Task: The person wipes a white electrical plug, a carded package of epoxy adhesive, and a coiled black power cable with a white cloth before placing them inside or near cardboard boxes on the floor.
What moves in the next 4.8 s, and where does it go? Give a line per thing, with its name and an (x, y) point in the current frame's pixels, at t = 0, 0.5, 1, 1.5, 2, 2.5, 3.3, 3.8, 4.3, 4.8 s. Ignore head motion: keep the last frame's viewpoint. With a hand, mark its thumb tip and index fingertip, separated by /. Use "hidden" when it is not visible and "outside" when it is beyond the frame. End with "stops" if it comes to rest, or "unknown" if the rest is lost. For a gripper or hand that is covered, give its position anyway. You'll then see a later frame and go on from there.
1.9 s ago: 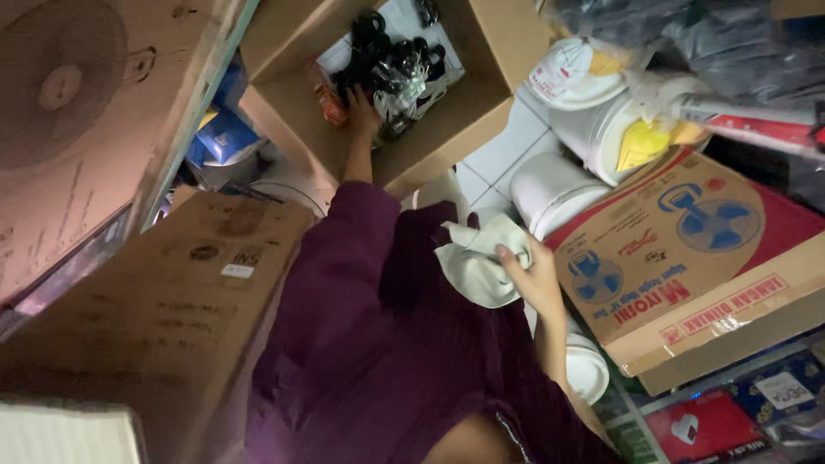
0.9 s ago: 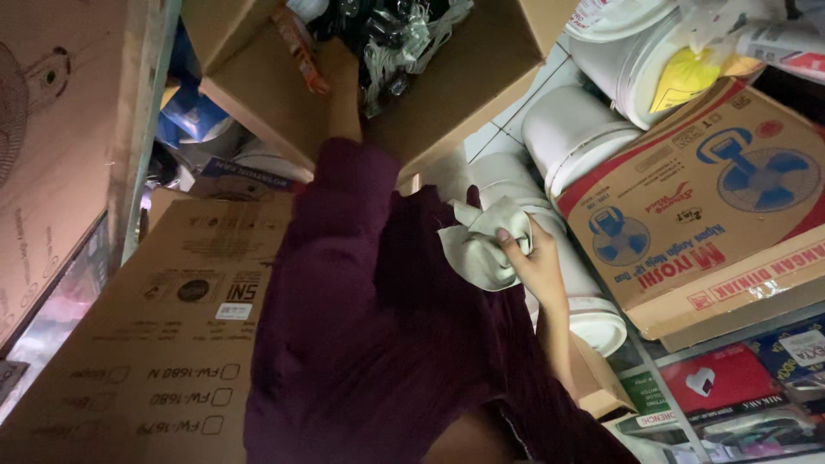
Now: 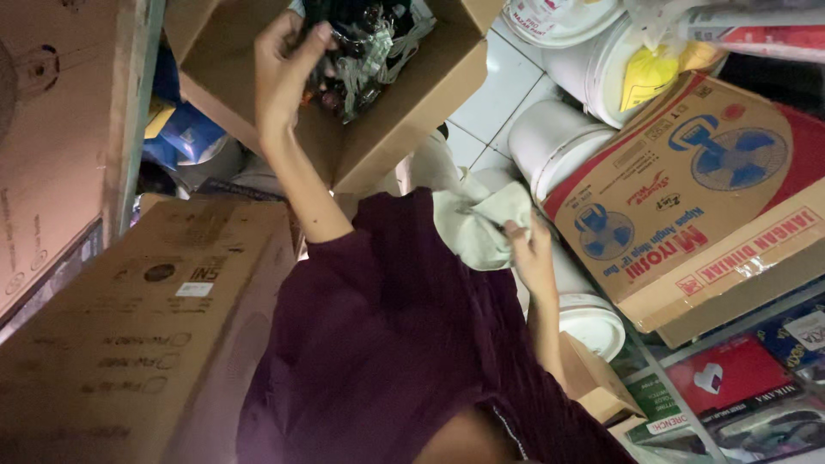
white cloth: (482, 227) (692, 212) (717, 317) (746, 457) (681, 393) (667, 355) (654, 359) (743, 351) (695, 357) (683, 348)
coiled black power cable: (327, 15) (577, 152) (613, 251) (613, 275) (571, 277) (594, 273) (546, 277) (577, 266) (562, 268) (581, 281)
left hand: (327, 29)/(324, 40) (511, 269)/(519, 258) (591, 353)/(585, 330) (607, 364)/(606, 351) (600, 367)/(607, 354) (611, 377)/(618, 352) (602, 360)/(600, 344) (608, 369)/(608, 344) (612, 387)/(618, 358) (612, 397)/(614, 378)
right hand: (513, 224)/(508, 221) (672, 262)/(673, 196) (659, 327)/(717, 292) outside/(735, 438) (712, 398)/(678, 385) (757, 330)/(699, 350) (627, 363)/(661, 366) (806, 361)/(785, 319) (667, 369)/(692, 345) (721, 363)/(705, 326)

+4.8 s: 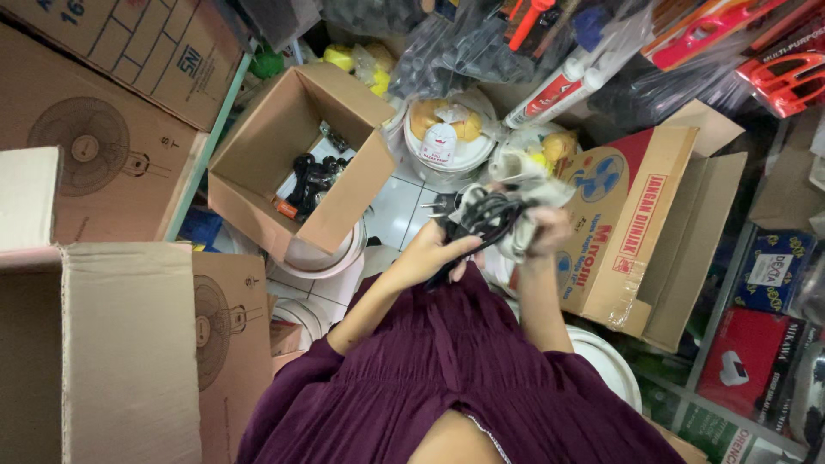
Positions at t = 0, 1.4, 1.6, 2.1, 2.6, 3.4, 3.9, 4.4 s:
white cloth: (526, 206) (516, 196) (507, 202) (519, 174) (477, 228) (495, 195) (465, 229) (461, 222)
coiled black power cable: (474, 224) (477, 231) (469, 238) (435, 220) (435, 211) (344, 183) (418, 188) (412, 190)
left hand: (474, 238)/(477, 232) (461, 235)/(466, 236) (461, 238)/(468, 243) (445, 229)/(436, 219) (449, 224)/(440, 208) (344, 184)/(365, 154) (429, 186)/(445, 176) (417, 197)/(427, 172)
right hand: (551, 203)/(530, 183) (532, 194)/(503, 183) (528, 220)/(509, 202) (563, 172)/(521, 151) (458, 228)/(455, 226) (524, 197)/(486, 185) (462, 221)/(452, 210) (485, 202)/(452, 205)

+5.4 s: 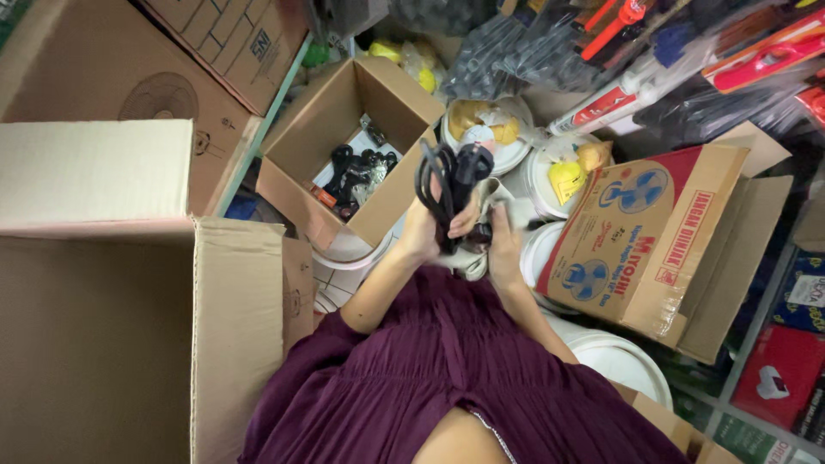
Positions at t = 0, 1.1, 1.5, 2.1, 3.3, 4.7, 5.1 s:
white cloth: (485, 232) (546, 167) (558, 166) (552, 189) (489, 255) (480, 264) (556, 205)
coiled black power cable: (449, 187) (504, 218) (494, 204) (465, 195) (497, 214) (464, 207) (513, 244)
left hand: (432, 167)/(468, 202) (502, 231)/(488, 207) (467, 202)/(463, 201) (451, 196)/(445, 196) (484, 208)/(482, 205) (446, 199)/(444, 190) (507, 241)/(508, 227)
right hand: (501, 204)/(484, 202) (558, 170)/(556, 166) (565, 196)/(538, 167) (589, 184)/(570, 163) (484, 252)/(467, 219) (502, 220)/(480, 224) (536, 231)/(539, 209)

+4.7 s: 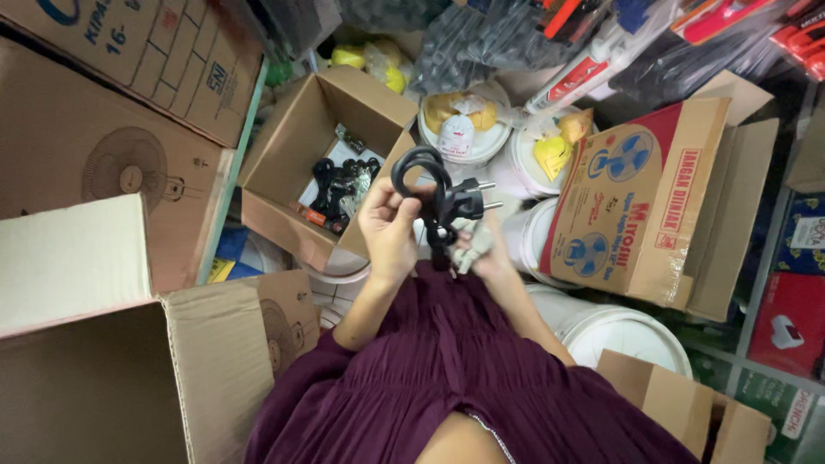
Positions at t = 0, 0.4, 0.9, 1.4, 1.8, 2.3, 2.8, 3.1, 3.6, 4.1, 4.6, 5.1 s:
white cloth: (473, 245) (537, 177) (601, 171) (553, 164) (645, 125) (589, 63) outside outside outside outside outside (537, 97)
coiled black power cable: (438, 200) (497, 228) (514, 234) (511, 231) (534, 181) (511, 72) outside outside outside outside hidden hidden
left hand: (418, 195)/(415, 186) (489, 227)/(489, 211) (497, 227)/(496, 222) (497, 218)/(500, 229) (511, 203)/(500, 207) (495, 102)/(482, 69) outside outside outside outside outside (477, 117)/(481, 107)
right hand: (488, 195)/(466, 203) (519, 209)/(521, 183) (619, 171)/(588, 152) (542, 179)/(543, 163) (660, 119)/(623, 102) (534, 118)/(538, 84) outside outside outside outside outside (490, 97)/(499, 67)

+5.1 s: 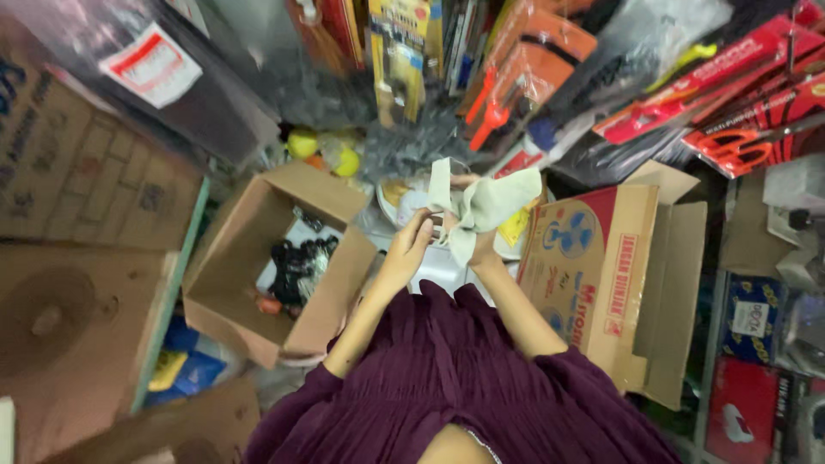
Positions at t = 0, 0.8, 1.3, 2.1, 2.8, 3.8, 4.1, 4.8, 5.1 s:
white cloth: (483, 206) (421, 315) (351, 342) (352, 321) (353, 317) (371, 313) (373, 285) (428, 297) (469, 292)
coiled black power cable: hidden (276, 280) (276, 280) (269, 250) (261, 253) (250, 262) (303, 238) (408, 287) (415, 297)
left hand: (431, 224)/(435, 212) (400, 330)/(397, 326) (319, 299)/(324, 296) (267, 257)/(235, 248) (240, 235)/(237, 242) (216, 270)/(222, 267) (254, 295)/(248, 299) (387, 361)/(362, 328) (399, 361)/(378, 336)
right hand: (440, 207)/(447, 181) (426, 283)/(415, 277) (344, 348)/(342, 323) (345, 325)/(347, 311) (347, 319)/(349, 310) (366, 308)/(369, 300) (394, 272)/(367, 263) (404, 296)/(405, 281) (475, 281)/(458, 259)

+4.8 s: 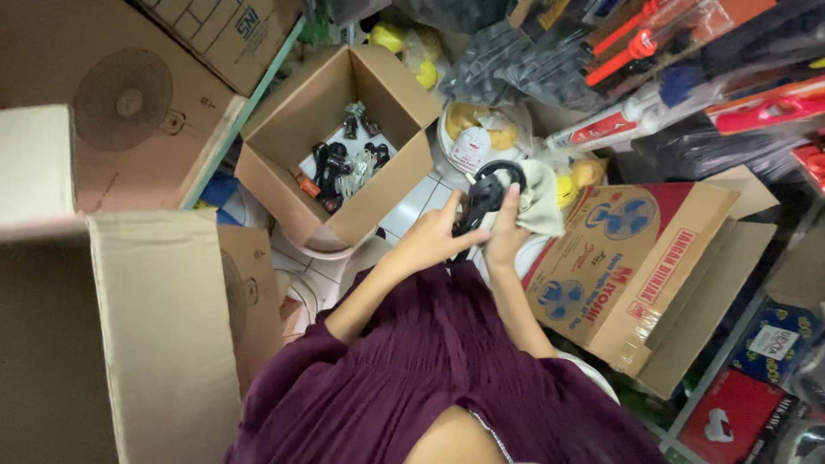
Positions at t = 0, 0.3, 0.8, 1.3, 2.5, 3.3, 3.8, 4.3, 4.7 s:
white cloth: (536, 200) (580, 209) (543, 240) (580, 259) (594, 232) (561, 224) (605, 234) (552, 243) (520, 245)
coiled black power cable: (486, 200) (490, 211) (484, 250) (502, 261) (530, 253) (513, 247) (531, 259) (494, 212) (502, 197)
left hand: (484, 238)/(463, 202) (496, 243)/(477, 215) (499, 263)/(496, 235) (510, 280)/(509, 266) (515, 275)/(515, 253) (503, 252)/(506, 257) (518, 270)/(520, 276) (502, 233)/(501, 221) (508, 222)/(504, 210)
right hand: (515, 188)/(515, 177) (599, 197)/(581, 174) (550, 244)/(529, 231) (576, 253)/(554, 250) (608, 233)/(585, 218) (569, 245)/(546, 226) (604, 227)/(565, 242) (566, 247)/(539, 216) (499, 242)/(497, 220)

